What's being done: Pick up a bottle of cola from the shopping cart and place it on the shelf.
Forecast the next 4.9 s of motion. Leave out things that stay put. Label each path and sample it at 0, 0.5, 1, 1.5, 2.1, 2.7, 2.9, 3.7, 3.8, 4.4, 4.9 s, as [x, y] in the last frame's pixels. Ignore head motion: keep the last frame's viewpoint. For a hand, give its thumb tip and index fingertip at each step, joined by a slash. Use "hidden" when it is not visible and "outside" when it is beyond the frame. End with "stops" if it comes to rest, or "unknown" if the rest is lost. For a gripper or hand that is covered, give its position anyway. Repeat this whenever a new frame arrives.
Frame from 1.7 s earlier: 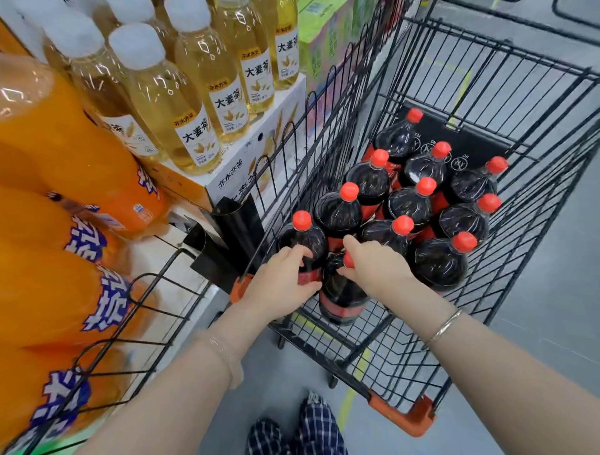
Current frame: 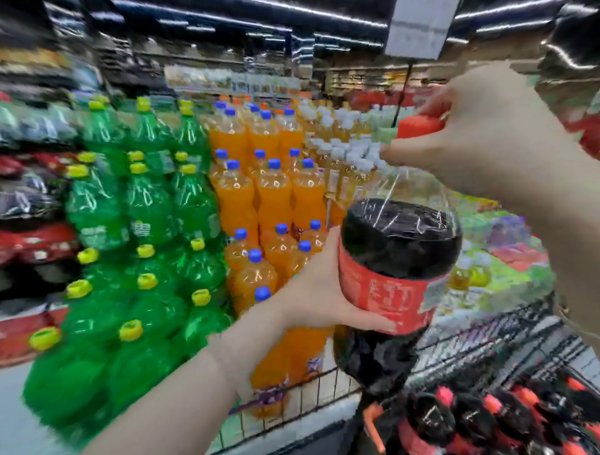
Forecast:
cola bottle with red cap: [394, 277] [37, 316] outside outside outside outside outside outside outside outside outside
left hand: [389, 328]/[370, 231] [62, 387]/[48, 262] outside outside outside outside outside outside outside outside outside

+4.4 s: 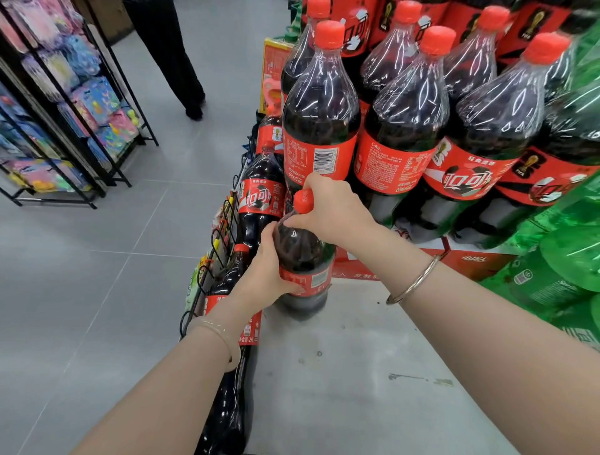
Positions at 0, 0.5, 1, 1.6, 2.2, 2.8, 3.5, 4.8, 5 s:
left hand: [312, 284]/[280, 219] [319, 272]/[282, 189] [576, 263]/[567, 146] unknown
right hand: [282, 218]/[303, 198] [299, 211]/[338, 183] outside unknown

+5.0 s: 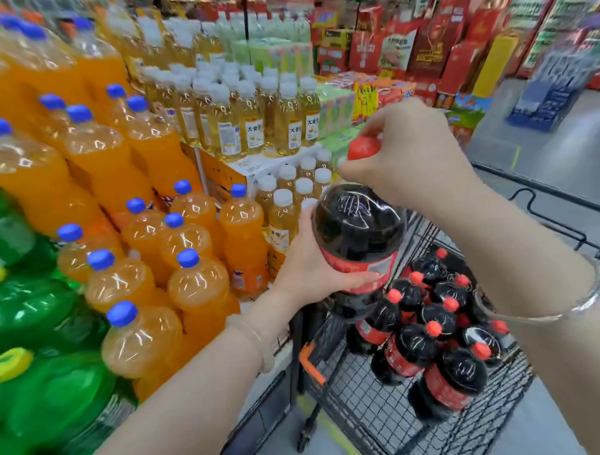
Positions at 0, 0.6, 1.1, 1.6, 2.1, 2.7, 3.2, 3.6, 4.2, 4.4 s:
cola bottle with red cap: [358, 244] outside hidden hidden hidden outside outside outside outside outside
left hand: [374, 280]/[331, 205] outside unknown

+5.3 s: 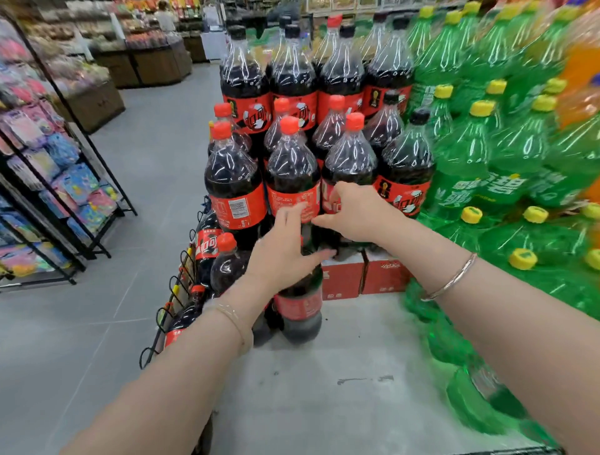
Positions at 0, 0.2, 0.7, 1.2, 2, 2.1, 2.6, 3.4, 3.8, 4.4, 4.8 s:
left hand: [332, 249]/[307, 200] [422, 242]/[400, 191] outside unknown
right hand: [310, 216]/[330, 200] [399, 204]/[420, 193] outside unknown

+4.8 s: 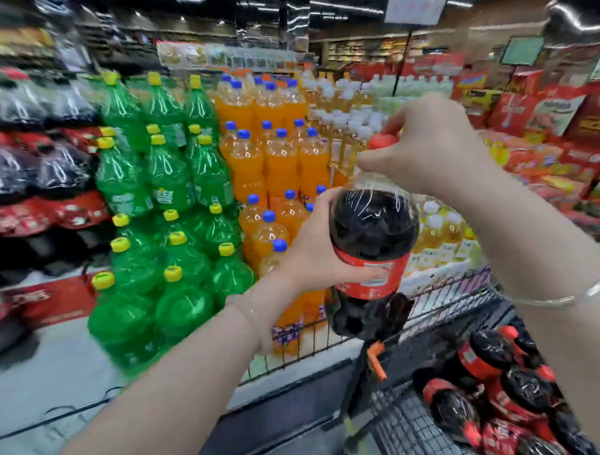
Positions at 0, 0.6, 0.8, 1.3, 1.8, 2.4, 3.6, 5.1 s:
cola bottle with red cap: [369, 249] [64, 276] outside outside [23, 293] [41, 296] [48, 295] hidden
left hand: [385, 269]/[354, 192] [23, 311]/outside outside outside outside [11, 300]/outside [17, 304]/outside [237, 232]/[231, 184]
right hand: [369, 152]/[388, 149] outside outside outside outside outside outside [224, 166]/[267, 162]

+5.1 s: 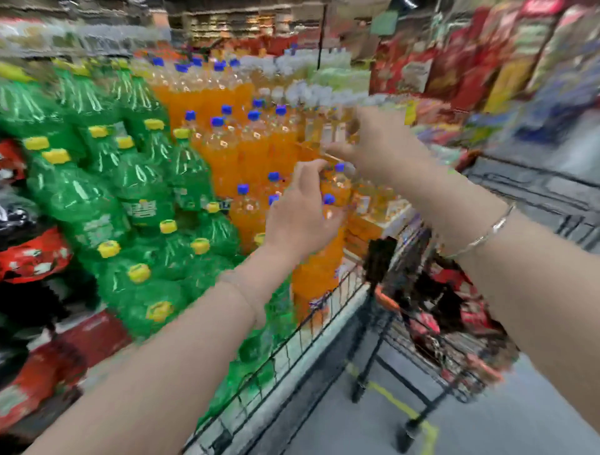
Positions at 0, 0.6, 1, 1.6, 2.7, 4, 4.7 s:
cola bottle with red cap: hidden [430, 328] [430, 328] [430, 328] [425, 324] [445, 287] [436, 292]
left hand: [350, 202]/[325, 160] [579, 255]/[547, 213] [530, 228]/[508, 204] [474, 253]/[473, 235] [427, 338]/[452, 339] [446, 299]/[451, 278] [446, 299]/[443, 277]
right hand: [321, 143]/[348, 133] [578, 203]/outside [561, 202]/[585, 205] [491, 255]/[515, 254] [439, 365]/[443, 369] [448, 279]/[455, 278] [441, 270]/[445, 271]

